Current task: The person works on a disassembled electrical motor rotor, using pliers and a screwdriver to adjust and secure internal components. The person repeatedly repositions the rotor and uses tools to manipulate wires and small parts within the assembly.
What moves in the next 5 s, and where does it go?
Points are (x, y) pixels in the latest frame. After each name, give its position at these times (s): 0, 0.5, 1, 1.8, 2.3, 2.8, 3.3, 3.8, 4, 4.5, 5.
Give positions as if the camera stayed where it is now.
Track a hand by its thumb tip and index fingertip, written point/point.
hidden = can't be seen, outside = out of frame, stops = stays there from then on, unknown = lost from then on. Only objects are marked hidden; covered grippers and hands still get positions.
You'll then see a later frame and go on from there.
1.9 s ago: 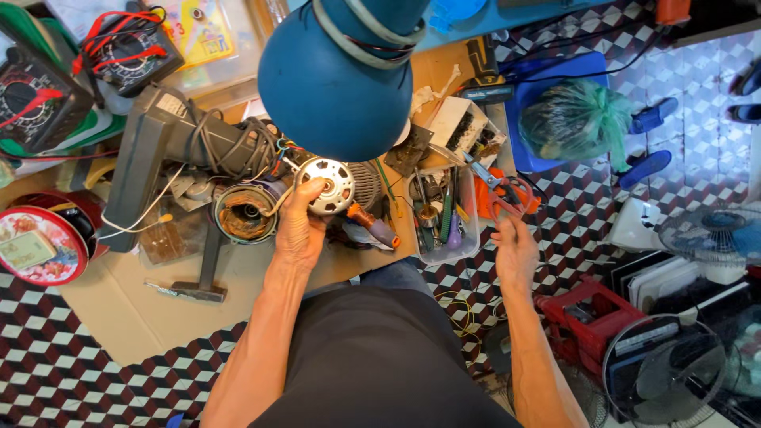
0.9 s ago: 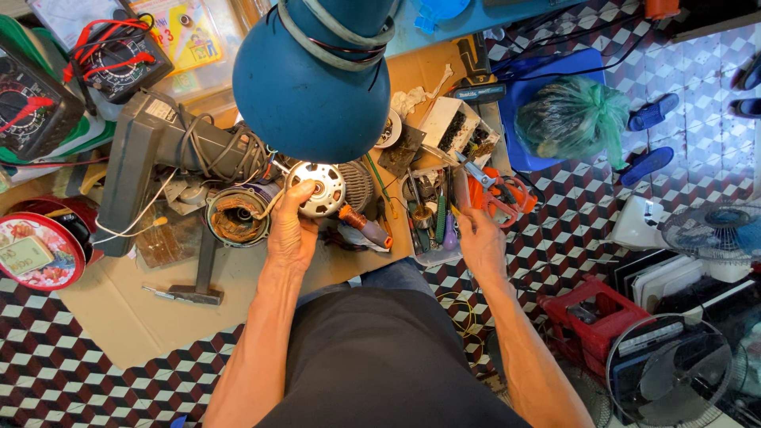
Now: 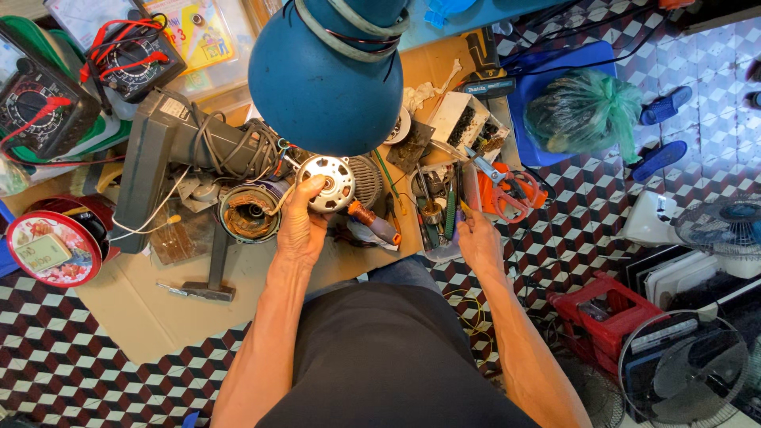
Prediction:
round perforated metal motor end cap: (325, 184) (325, 184) (324, 184) (325, 181) (306, 176) (296, 176) (292, 177) (291, 179) (290, 180) (291, 181) (280, 185)
left hand: (318, 180)/(324, 166) (317, 180)/(324, 168) (314, 179)/(321, 168) (317, 178)/(322, 165) (299, 175)/(304, 162) (288, 175)/(293, 162) (284, 176)/(290, 163) (285, 178)/(289, 164) (283, 179)/(288, 164) (288, 183)/(293, 169) (279, 186)/(285, 175)
right hand: (461, 223)/(469, 215) (450, 196)/(456, 189) (463, 210)/(471, 207) (465, 157)/(468, 156) (456, 149)/(448, 154) (316, 172)/(321, 167) (310, 174)/(319, 174) (310, 176)/(319, 175) (311, 175)/(324, 178) (309, 176)/(332, 180) (298, 180)/(315, 193)

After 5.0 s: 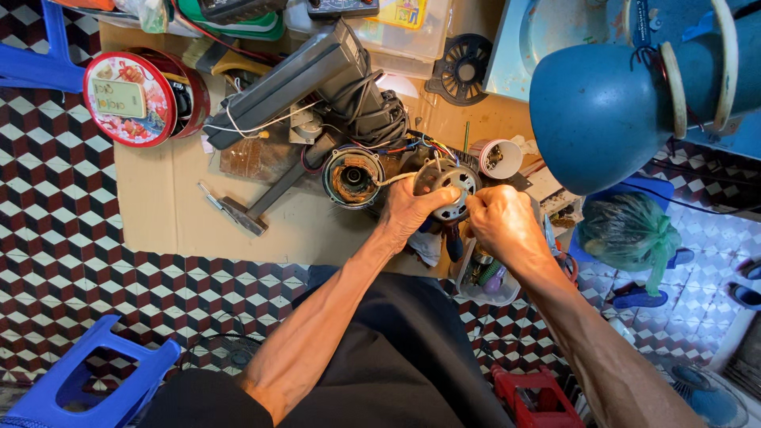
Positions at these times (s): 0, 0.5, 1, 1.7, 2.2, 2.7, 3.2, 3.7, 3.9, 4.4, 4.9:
round perforated metal motor end cap: (449, 191) (445, 191) (454, 208) (454, 208) (456, 205) (456, 205) (457, 208) (460, 219) (459, 221) (460, 227) (451, 220)
left hand: (454, 193)/(454, 184) (447, 191)/(448, 179) (451, 206)/(452, 196) (451, 204)/(454, 194) (453, 202)/(454, 190) (453, 205)/(455, 193) (457, 209)/(459, 195) (462, 215)/(463, 204) (460, 216)/(462, 206) (462, 221)/(462, 212) (450, 218)/(453, 206)
right hand: (470, 196)/(468, 212) (465, 196)/(461, 216) (512, 282)/(512, 278) (507, 267)/(510, 255) (463, 247)/(466, 232) (464, 244)/(467, 224) (481, 265)/(488, 249) (517, 304)/(518, 297) (523, 309)/(525, 302) (443, 285)/(464, 269) (392, 263)/(398, 245)

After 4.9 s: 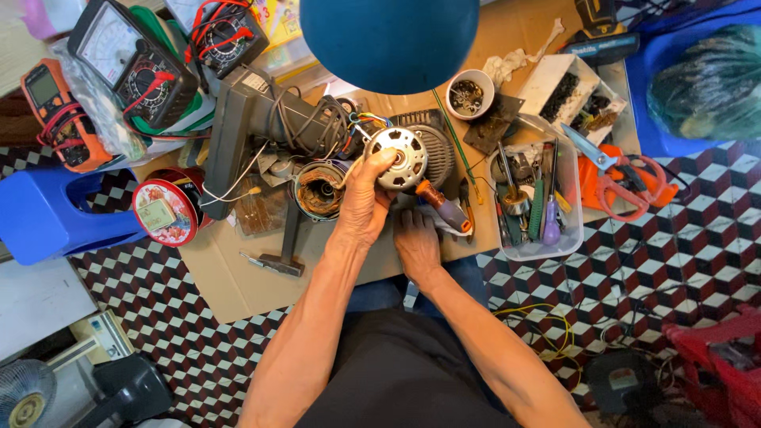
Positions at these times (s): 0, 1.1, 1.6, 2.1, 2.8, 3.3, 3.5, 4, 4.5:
round perforated metal motor end cap: (396, 158) (385, 149) (377, 143) (371, 134) (368, 129) stops
red-handled needle-nose pliers: hidden (501, 259) (435, 191) (419, 171) (437, 149) (431, 150) (428, 146) (411, 158) (402, 161)
left hand: (387, 156)/(394, 143) (375, 146)/(383, 135) (370, 142)/(376, 126) (366, 132)/(371, 118) (362, 128)/(373, 117) (363, 125)/(372, 115) (366, 127)/(373, 120) (364, 126)/(368, 117) (364, 124)/(369, 115)
right hand: (404, 236)/(400, 215) (494, 271)/(493, 228) (419, 204)/(434, 235) (412, 181)/(412, 201) (432, 158)/(444, 187) (425, 157)/(438, 187) (424, 151)/(436, 182) (399, 173)/(416, 200) (388, 174)/(405, 208)

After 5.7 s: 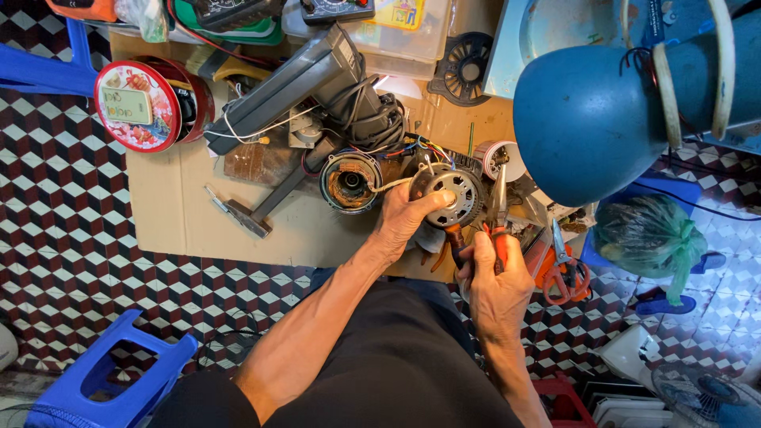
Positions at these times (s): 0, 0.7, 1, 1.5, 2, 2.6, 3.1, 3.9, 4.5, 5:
round perforated metal motor end cap: (446, 196) (435, 209) (437, 214) (438, 214) (438, 213) (439, 210) (441, 208) (442, 210) (440, 216) (463, 216)
red-handled needle-nose pliers: (498, 226) (457, 251) (492, 269) (496, 265) (493, 248) (496, 245) (503, 245) (532, 276) (482, 288) (501, 280)
left hand: (446, 197)/(451, 183) (439, 210)/(444, 200) (438, 215)/(443, 204) (437, 214)/(441, 202) (437, 212)/(441, 200) (437, 210)/(443, 196) (434, 201)/(442, 190) (419, 186)/(441, 192) (421, 194)/(438, 190) (456, 236)/(451, 208)
right hand: (479, 239)/(472, 249) (451, 262)/(451, 268) (477, 275)/(473, 272) (479, 271)/(470, 272) (477, 258)/(466, 265) (484, 251)/(471, 259) (492, 252)/(478, 258) (504, 281)/(506, 276) (452, 294)/(467, 295) (474, 286)/(486, 283)

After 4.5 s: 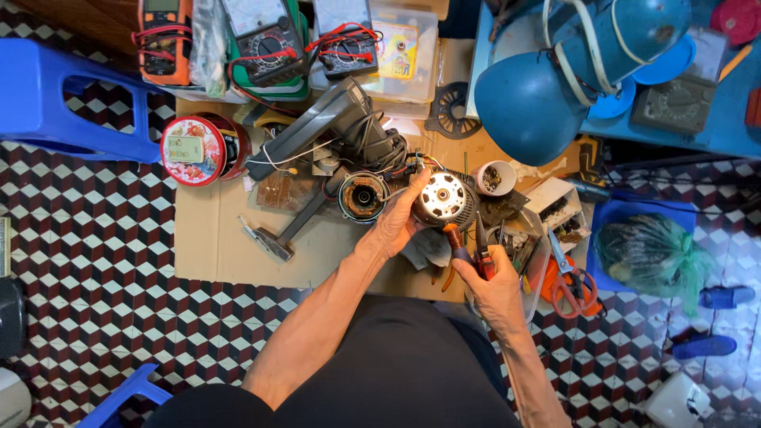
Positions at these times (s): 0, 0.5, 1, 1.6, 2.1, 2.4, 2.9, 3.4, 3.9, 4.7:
round perforated metal motor end cap: (441, 197) (460, 196) (450, 198) stops
red-handled needle-nose pliers: (483, 256) (509, 256) (509, 241) (490, 196) (490, 192) (488, 192) (489, 227) (480, 234) (473, 226) (473, 220)
left hand: (423, 175)/(438, 179) (455, 210)/(450, 193) (441, 207)/(436, 189) (441, 212)/(437, 190) stops
right hand: (457, 261)/(470, 265) (476, 259)/(488, 260) (483, 244)/(491, 249) (464, 202)/(472, 206) (466, 201)/(471, 204) (466, 201)/(471, 205) (486, 237)/(487, 235) (481, 249)/(481, 234) (484, 243)/(483, 216) (501, 237)/(494, 221)

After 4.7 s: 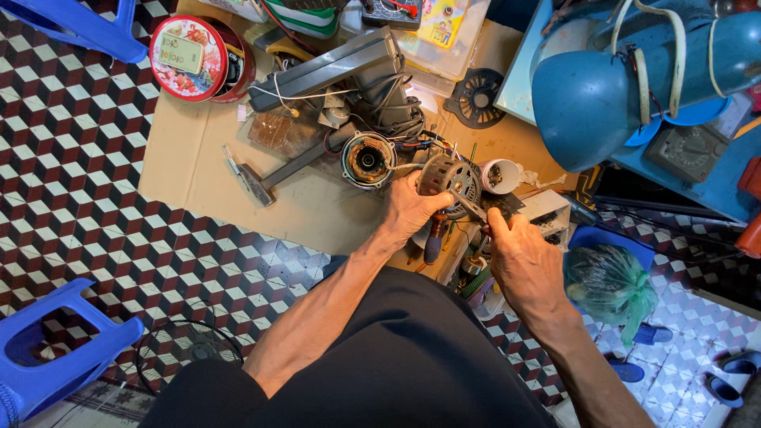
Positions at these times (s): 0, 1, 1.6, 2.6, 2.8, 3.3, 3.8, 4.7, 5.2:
round perforated metal motor end cap: (452, 184) (449, 182) (447, 184) (437, 195) (435, 192) (443, 182) (450, 177) (463, 183) (462, 182)
red-handled needle-nose pliers: (479, 215) (496, 229) (505, 281) (487, 282) (488, 278) (499, 273) (499, 273) hidden hidden
left hand: (449, 198)/(446, 182) (448, 193)/(448, 177) (438, 191)/(440, 179) (427, 204)/(433, 189) (428, 202)/(433, 187) (436, 192)/(440, 180) (457, 193)/(451, 175) (440, 175)/(437, 154) (440, 192)/(430, 182)
right hand: (497, 239)/(495, 222) (483, 239)/(495, 255) (488, 281)/(475, 293) (472, 283)/(477, 287) (476, 283)/(488, 288) (441, 232)/(485, 209) (441, 208)/(477, 171) (462, 214)/(456, 197) (462, 213)/(456, 192)

